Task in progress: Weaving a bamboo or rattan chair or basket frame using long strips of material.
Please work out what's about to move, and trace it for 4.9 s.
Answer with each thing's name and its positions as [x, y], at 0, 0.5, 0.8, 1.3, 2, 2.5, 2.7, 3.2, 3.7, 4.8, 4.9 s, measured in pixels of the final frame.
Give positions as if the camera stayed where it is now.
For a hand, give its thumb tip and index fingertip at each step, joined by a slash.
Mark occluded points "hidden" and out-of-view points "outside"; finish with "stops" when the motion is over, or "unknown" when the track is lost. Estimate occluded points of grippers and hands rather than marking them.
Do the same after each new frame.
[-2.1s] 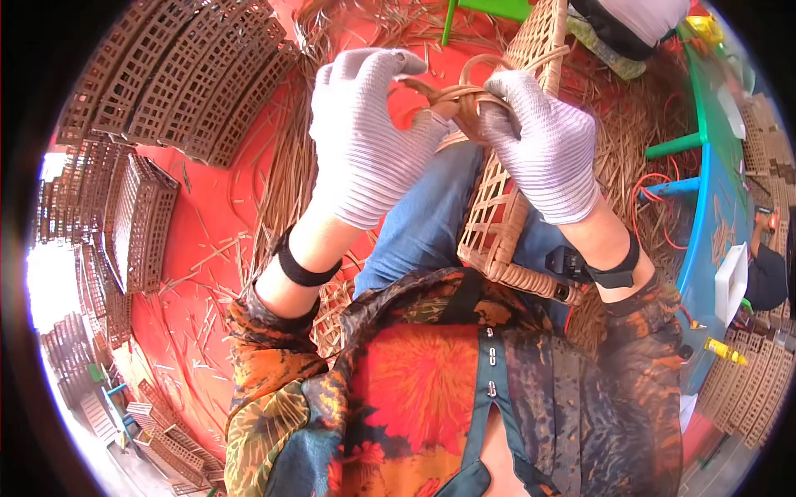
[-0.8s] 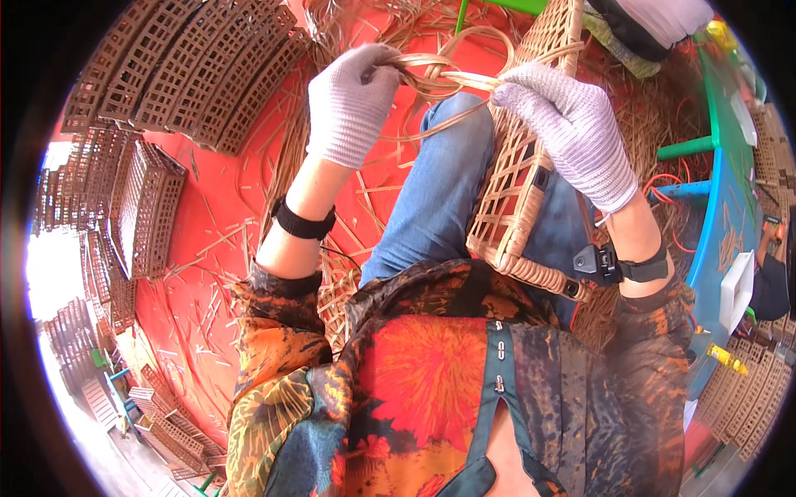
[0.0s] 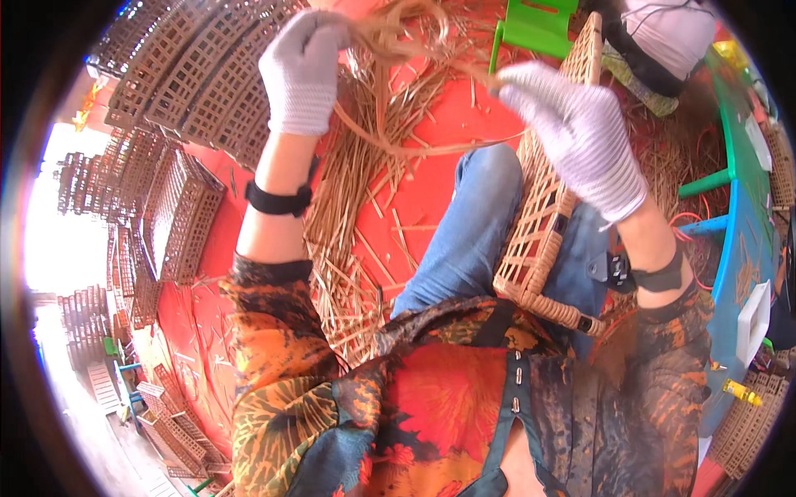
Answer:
long tan rattan strip: [392, 47] [386, 84] [419, 107] [436, 86] [467, 68] [426, 83] [401, 32] [440, 141] [461, 45] [371, 152] [365, 155]
left hand: [324, 33]/[346, 22] [341, 60]/[352, 53] [376, 76]/[389, 61] [355, 74]/[362, 57] [339, 83]/[345, 82] [351, 65]/[362, 64] [376, 51]/[393, 52] [381, 71]/[385, 68] [347, 111]/[356, 113] [151, 225]/[149, 219] [146, 237]/[145, 231]
right hand: [508, 97]/[505, 81] [524, 143]/[516, 127] [496, 114]/[495, 97] [613, 5]/[595, 3] [702, 44]/[684, 37] [474, 14]/outside [426, 85]/[431, 63] [459, 78]/[456, 45] unknown

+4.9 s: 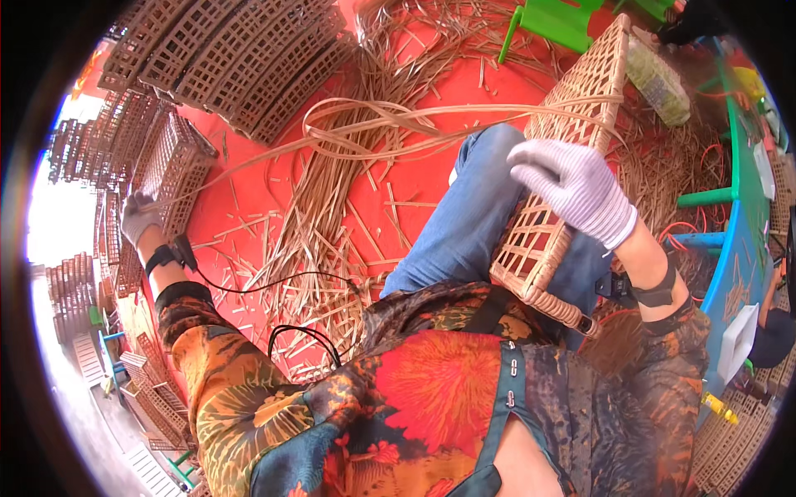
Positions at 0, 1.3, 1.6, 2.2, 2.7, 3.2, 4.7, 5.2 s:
long tan rattan strip: [373, 122] [580, 211] [458, 195] [566, 197] [659, 235] [456, 173] [570, 123] outside
left hand: [140, 194]/[139, 187] [448, 231]/[450, 227] [213, 132]/[208, 133] [438, 7]/outside [664, 65]/[668, 65] outside [191, 83]/[186, 81] [217, 47]/[215, 42]
right hand: [525, 172]/[527, 158] [783, 234]/[777, 230] [735, 324]/[733, 322] [786, 211]/[776, 211] [736, 223]/[717, 209] [645, 115]/[637, 98] [736, 239]/[730, 221] unknown

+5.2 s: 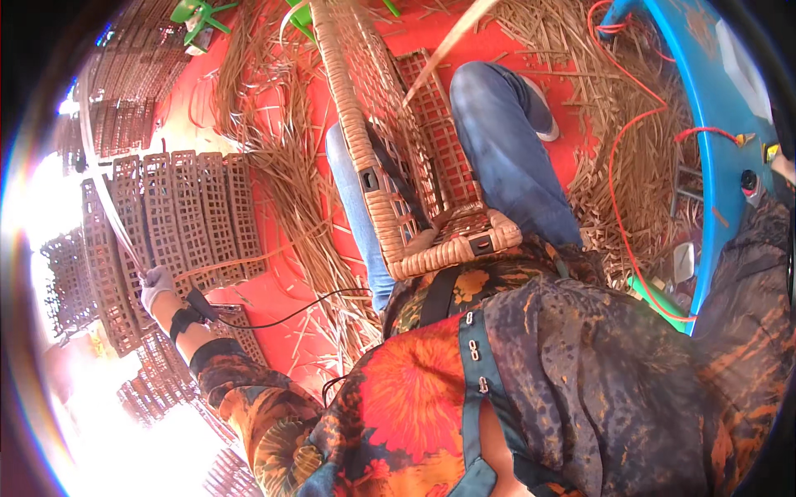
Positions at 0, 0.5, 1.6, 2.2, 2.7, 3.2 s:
long tan rattan strip: [106, 199] [284, 62] [278, 125] [256, 116] [345, 46] [377, 69]
left hand: [147, 274]/[142, 274] [143, 237]/[142, 232] [185, 209]/[187, 197] [193, 153]/[197, 125] [159, 212]/[160, 203] [153, 210]/[153, 198]

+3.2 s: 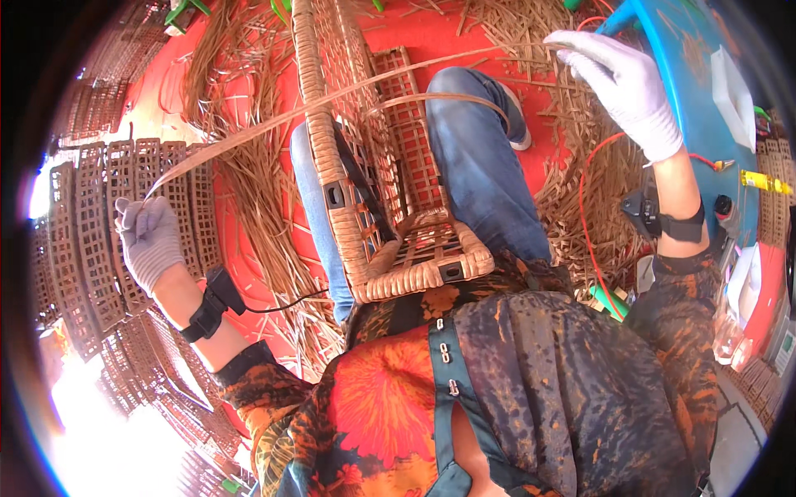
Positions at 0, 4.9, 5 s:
long tan rattan strip: [361, 84] [156, 237] [146, 239]

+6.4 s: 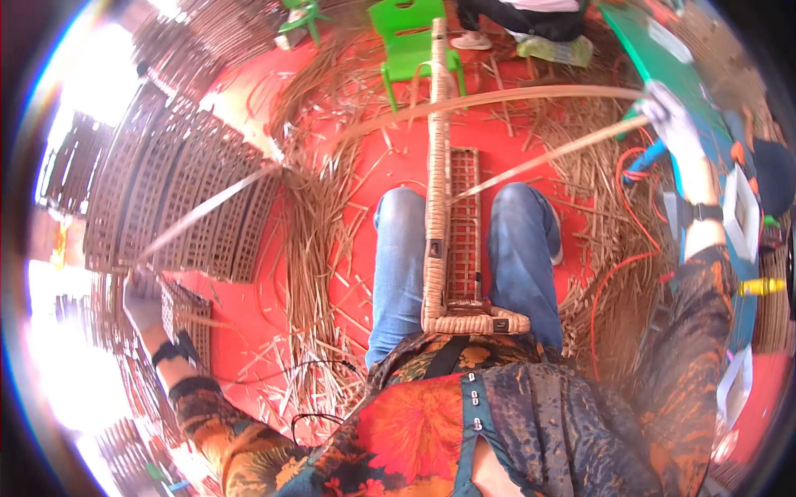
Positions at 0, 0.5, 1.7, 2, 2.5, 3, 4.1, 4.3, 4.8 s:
long tan rattan strip: [417, 111] [382, 157] [504, 130] [489, 134] [491, 152] [470, 188] [507, 191] [532, 192] [503, 141]
left hand: [138, 275]/[142, 265] [168, 233]/[170, 245] [478, 131]/[459, 157] [349, 153]/[345, 182] [392, 182]/[394, 197] [449, 184]/[449, 182] [430, 176]/[426, 183] [465, 158]/[455, 154] [509, 165]/[479, 173]
right hand: [659, 94]/[646, 86] [682, 134]/[675, 127] [539, 99]/[514, 106] [664, 163]/[664, 160] [596, 146]/[594, 156] [493, 184]/[483, 172] [605, 175]/[599, 175] [584, 176]/[577, 174] [605, 171]/[598, 170]

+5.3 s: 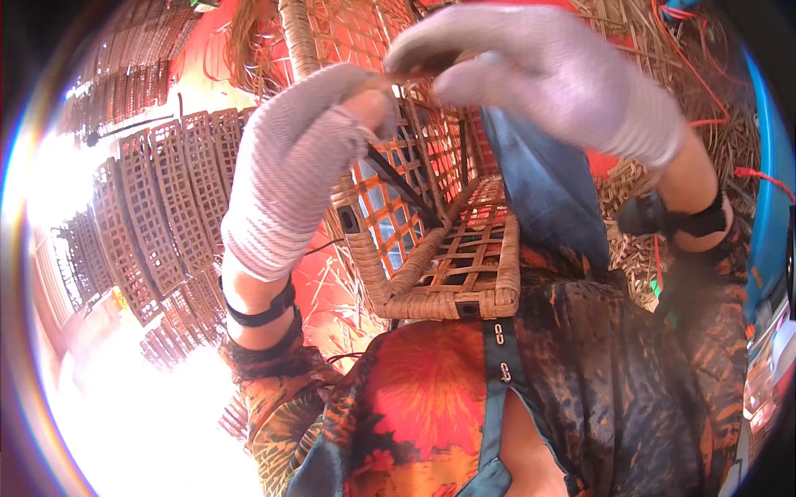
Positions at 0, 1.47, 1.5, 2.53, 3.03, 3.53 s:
long tan rattan strip: [408, 78] [343, 52] [345, 53] [353, 65] [332, 76] [241, 90]
woven rattan lattice frame: [404, 168] [410, 138] [411, 138] [407, 131] [389, 140] [348, 181]
left hand: [355, 102]/[370, 117] [314, 80]/[326, 58] [314, 80]/[327, 58] [314, 86]/[336, 65] [316, 103]/[321, 72] unknown
right hand: [453, 81]/[419, 45] [417, 68]/[415, 76] [418, 68]/[416, 76] [396, 48]/[395, 61] [353, 64]/[355, 62] [290, 81]/[286, 57]

